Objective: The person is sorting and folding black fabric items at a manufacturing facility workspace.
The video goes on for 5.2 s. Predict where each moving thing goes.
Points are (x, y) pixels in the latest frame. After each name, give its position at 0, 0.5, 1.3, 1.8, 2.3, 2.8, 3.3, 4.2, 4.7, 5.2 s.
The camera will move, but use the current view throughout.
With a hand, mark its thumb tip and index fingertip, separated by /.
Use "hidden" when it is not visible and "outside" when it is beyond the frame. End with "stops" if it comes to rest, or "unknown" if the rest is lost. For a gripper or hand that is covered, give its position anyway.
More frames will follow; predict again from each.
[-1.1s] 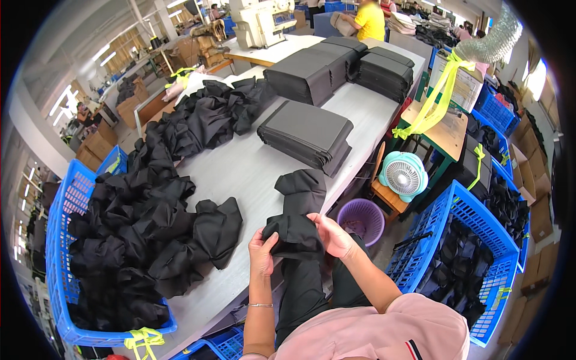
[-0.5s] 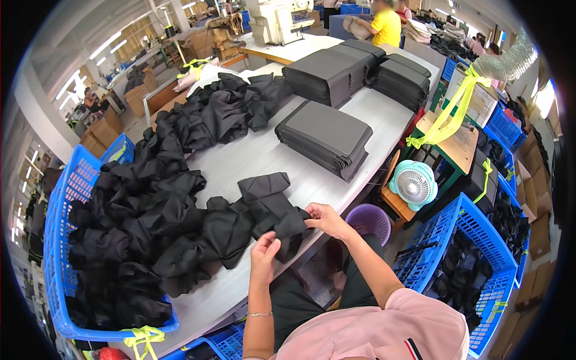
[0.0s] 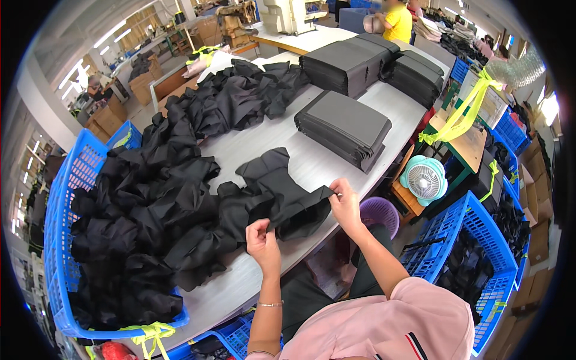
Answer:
black fabric sleeve with strap: (284, 195) (288, 191) (297, 189) (297, 189) (297, 189) (297, 189) (297, 189) (316, 192) (328, 200) (330, 208)
dark gray stiff insert panel: (345, 117) (345, 117) (345, 117) (344, 115) (354, 141) (359, 232) (354, 244) hidden hidden hidden
left hand: (271, 228)/(267, 223) (269, 231)/(258, 226) (316, 246)/(302, 237) (342, 254)/(337, 245) (339, 249)/(345, 243) (347, 244)/(374, 240) (365, 247)/(365, 239) (342, 240)/(345, 230) (342, 261)/(318, 241) (339, 258)/(340, 232)
right hand: (328, 192)/(333, 187) (316, 205)/(317, 191) (355, 135)/(358, 125) (353, 136)/(355, 124) (367, 179)/(364, 163) (369, 264)/(369, 258) (377, 267)/(383, 252) (342, 240)/(343, 234) (345, 210)/(334, 208) (348, 215)/(337, 215)

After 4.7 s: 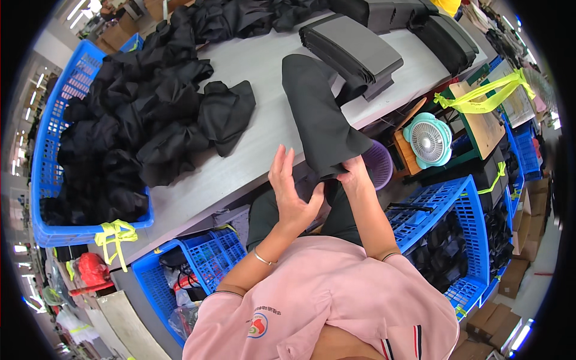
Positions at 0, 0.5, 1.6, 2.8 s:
black fabric sleeve with strap: (320, 119) (316, 123) (313, 123) (295, 139)
left hand: (315, 183)/(291, 150) (311, 178)/(317, 145) (282, 179)/(277, 162) (278, 192)/(272, 191)
right hand: (333, 131)/(322, 127) (334, 135)/(322, 133) (311, 156)/(311, 142) (289, 181)/(292, 176)

